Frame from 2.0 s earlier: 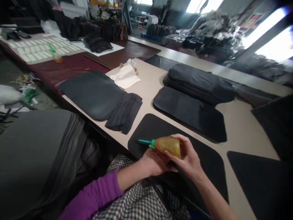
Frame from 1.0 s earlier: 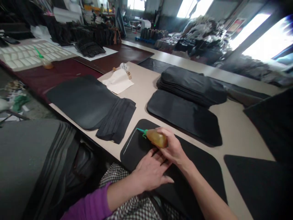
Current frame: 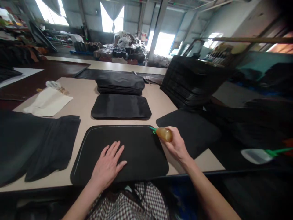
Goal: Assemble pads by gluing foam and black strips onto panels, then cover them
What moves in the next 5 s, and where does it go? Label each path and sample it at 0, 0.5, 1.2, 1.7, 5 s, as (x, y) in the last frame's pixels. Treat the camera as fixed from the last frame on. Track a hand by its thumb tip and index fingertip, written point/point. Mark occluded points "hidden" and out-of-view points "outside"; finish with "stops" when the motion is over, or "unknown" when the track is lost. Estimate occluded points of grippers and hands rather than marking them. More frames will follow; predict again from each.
amber glue bottle with green nozzle: (164, 134) (173, 142) (200, 191) (156, 195) hidden
left hand: (125, 162)/(125, 147) (125, 161)/(125, 147) (124, 162)/(124, 147) (99, 148)/(103, 137) (120, 118)/(122, 118)
right hand: (164, 138)/(166, 129) (173, 146)/(174, 135) (198, 195)/(203, 182) (156, 201)/(162, 182) unknown

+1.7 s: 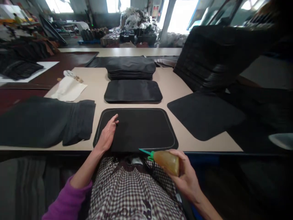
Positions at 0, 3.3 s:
left hand: (114, 124)/(117, 116) (131, 102)/(133, 101)

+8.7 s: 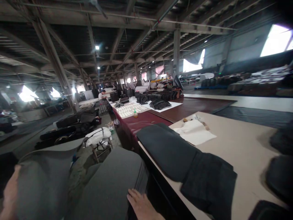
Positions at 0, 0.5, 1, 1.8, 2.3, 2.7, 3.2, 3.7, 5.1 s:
right hand: (133, 215)/(126, 197) outside/(134, 205) unknown

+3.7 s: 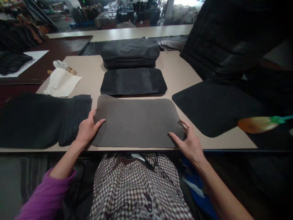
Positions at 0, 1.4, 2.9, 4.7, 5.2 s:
gray foam sheet: (137, 123) (137, 125) (123, 125) stops
left hand: (104, 120)/(95, 108) (105, 121)/(98, 110) (116, 121)/(117, 110) (118, 121)/(116, 108) (118, 123)/(116, 110)
right hand: (170, 133)/(181, 120) (170, 133)/(175, 121) (173, 129)/(165, 124) unknown

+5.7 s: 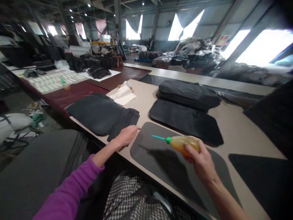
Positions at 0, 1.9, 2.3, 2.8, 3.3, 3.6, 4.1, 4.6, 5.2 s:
amber glue bottle with green nozzle: (184, 145) (152, 139) (167, 125) (170, 124) (213, 143) (258, 166) outside outside (200, 181)
right hand: (187, 144)/(186, 140) (155, 148)/(155, 138) (164, 129)/(170, 123) (165, 128)/(169, 121) (201, 145)/(208, 137) (238, 165)/(247, 157) outside outside (187, 178)/(189, 165)

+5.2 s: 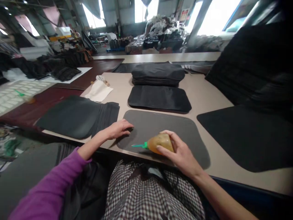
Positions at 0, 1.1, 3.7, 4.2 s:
amber glue bottle with green nozzle: (159, 144) (228, 165) outside outside
black fabric strip: hidden hidden (139, 115) (183, 154)
left hand: (131, 133)/(134, 128) (129, 136)/(132, 132) (133, 127)/(140, 118) (176, 142)/(171, 135)
right hand: (159, 146)/(162, 135) (220, 168)/(218, 152) unknown

